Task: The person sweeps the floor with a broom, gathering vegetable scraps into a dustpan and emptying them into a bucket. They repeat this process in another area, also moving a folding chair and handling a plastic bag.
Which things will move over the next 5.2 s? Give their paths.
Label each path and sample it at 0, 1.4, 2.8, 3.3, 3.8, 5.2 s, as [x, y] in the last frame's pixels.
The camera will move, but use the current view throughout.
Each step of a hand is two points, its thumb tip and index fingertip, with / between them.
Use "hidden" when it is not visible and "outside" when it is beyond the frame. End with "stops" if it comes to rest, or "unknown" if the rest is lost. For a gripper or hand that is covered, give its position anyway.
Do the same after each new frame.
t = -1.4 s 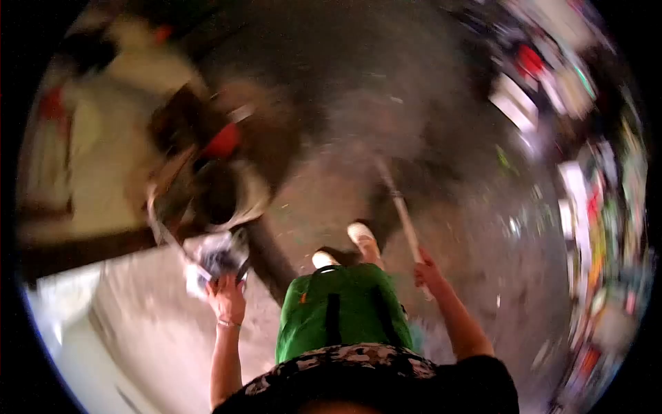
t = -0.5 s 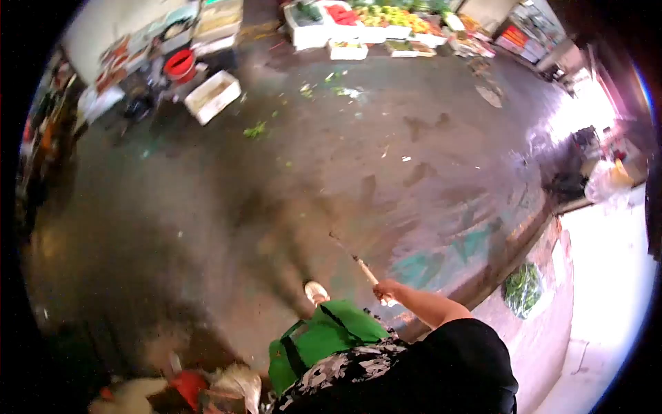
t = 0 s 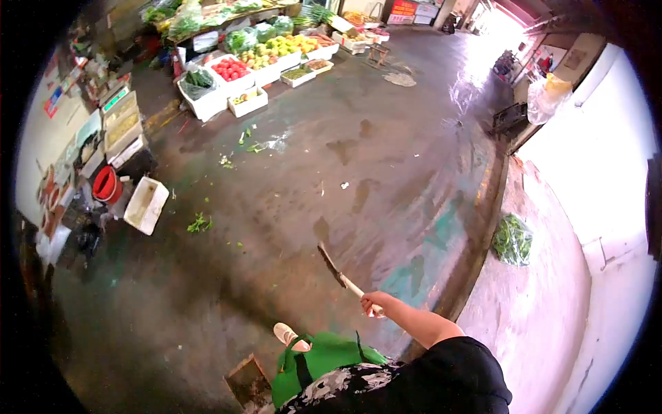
broom with pale handle: [346, 282] [327, 166] [239, 106] [201, 150] [196, 163] [156, 181]
rusty long-handled dustpan: [250, 385] [227, 211] [203, 166] [196, 173] [186, 191] [204, 157]
left hand: [222, 411]/[223, 404] [204, 226]/[206, 231] [195, 164]/[197, 164] [193, 170]/[196, 168] [185, 192]/[188, 189] [217, 126]/[219, 125]
right hand: [361, 296]/[365, 297] [327, 173]/[328, 172] [248, 112]/[246, 111] [215, 144]/[214, 147] [207, 162]/[210, 164] [165, 151]/[161, 161]

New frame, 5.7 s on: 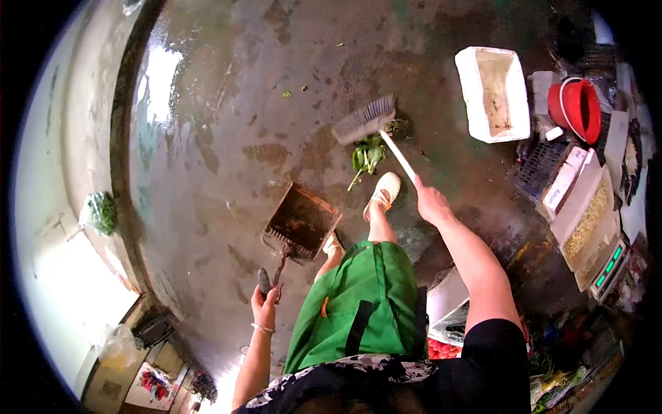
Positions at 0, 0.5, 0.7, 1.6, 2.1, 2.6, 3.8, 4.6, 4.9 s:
broom with pale handle: [391, 145] [428, 168] [382, 192] [353, 242] [438, 256] [412, 272] [464, 221] hidden hidden
rusty long-handled dustpan: [301, 224] [304, 217] [310, 205] [317, 204] [371, 197] [387, 204] [212, 157] outside hidden
green vegetable scraps: [369, 151] [364, 171] [354, 177] [318, 219] [372, 212] hidden [197, 185] hidden hidden
left hand: [275, 289]/[274, 287] [284, 255]/[282, 253] [292, 243]/[289, 242] [294, 250]/[291, 249] [355, 237]/[348, 228] [365, 244]/[361, 241] [154, 194]/[159, 196] unknown
right hand: [423, 191]/[420, 173] [418, 219]/[427, 198] [379, 248]/[390, 229] [375, 319]/[380, 297] [416, 284]/[420, 278] [406, 334]/[412, 313] [474, 287]/[473, 291] unknown

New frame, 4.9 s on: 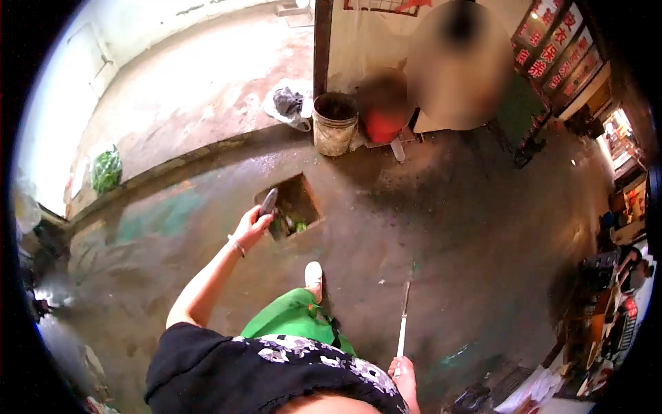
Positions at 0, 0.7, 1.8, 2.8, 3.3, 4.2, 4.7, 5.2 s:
broom with pale handle: [403, 323] [408, 243] [414, 171] [362, 114] [358, 116] [318, 158] stops
rusty long-handled dustpan: [290, 208] [329, 96] [328, 101] [329, 106] [329, 106] [329, 106] [329, 106] hidden
green vegetable scraps: [293, 225] hidden [355, 82] hidden hidden hidden hidden hidden
left hand: [271, 218]/[270, 217] [335, 122]/[336, 120] [330, 94]/[334, 93] [303, 115]/[303, 111] [318, 180]/[311, 187] [323, 234]/[317, 238] [293, 221]/[289, 227] [278, 189]/[277, 195]
right hand: [396, 358]/[398, 360] [420, 263]/[418, 266] [427, 187]/[429, 187] [378, 115]/[378, 117] [364, 104]/[362, 104] [332, 104]/[329, 111] [326, 124]/[328, 129] [266, 111]/[263, 113]

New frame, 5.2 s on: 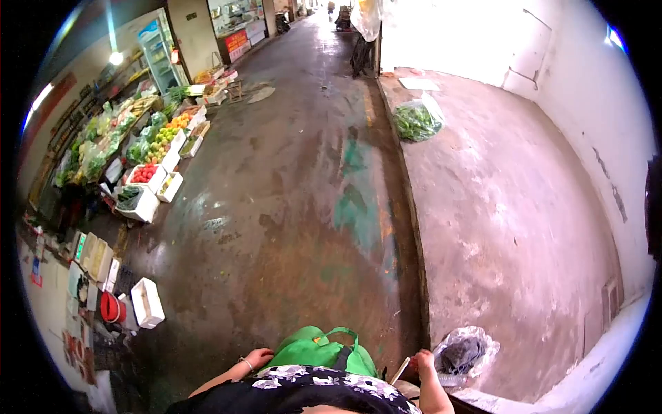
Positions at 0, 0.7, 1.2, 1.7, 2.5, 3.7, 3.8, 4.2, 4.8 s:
left hand: [272, 357]/[273, 353] [290, 256]/[290, 256] [337, 214]/[335, 215] [323, 197]/[319, 201] [340, 110]/[338, 113] [338, 73]/[337, 75] [337, 70]/[336, 73] [320, 68]/[319, 70] [366, 20]/[360, 18]
right hand: [415, 353]/[415, 349] [398, 287]/[399, 288] [434, 214]/[431, 217] [406, 163]/[404, 167] [404, 108]/[404, 109] [394, 71]/[395, 73] [388, 63]/[389, 65] [375, 49]/[379, 51] [377, 28]/[380, 30]

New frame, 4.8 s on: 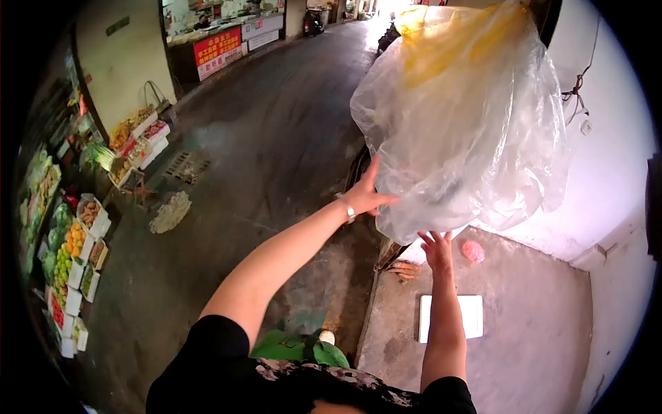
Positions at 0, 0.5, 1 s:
large clear plastic bag: [460, 135] [469, 169] [418, 143]
left hand: [396, 200]/[376, 155] [413, 222]/[420, 216] [402, 267]/[425, 236]
right hand: [433, 228]/[442, 221] [538, 285]/[537, 275] [542, 292]/[555, 277]

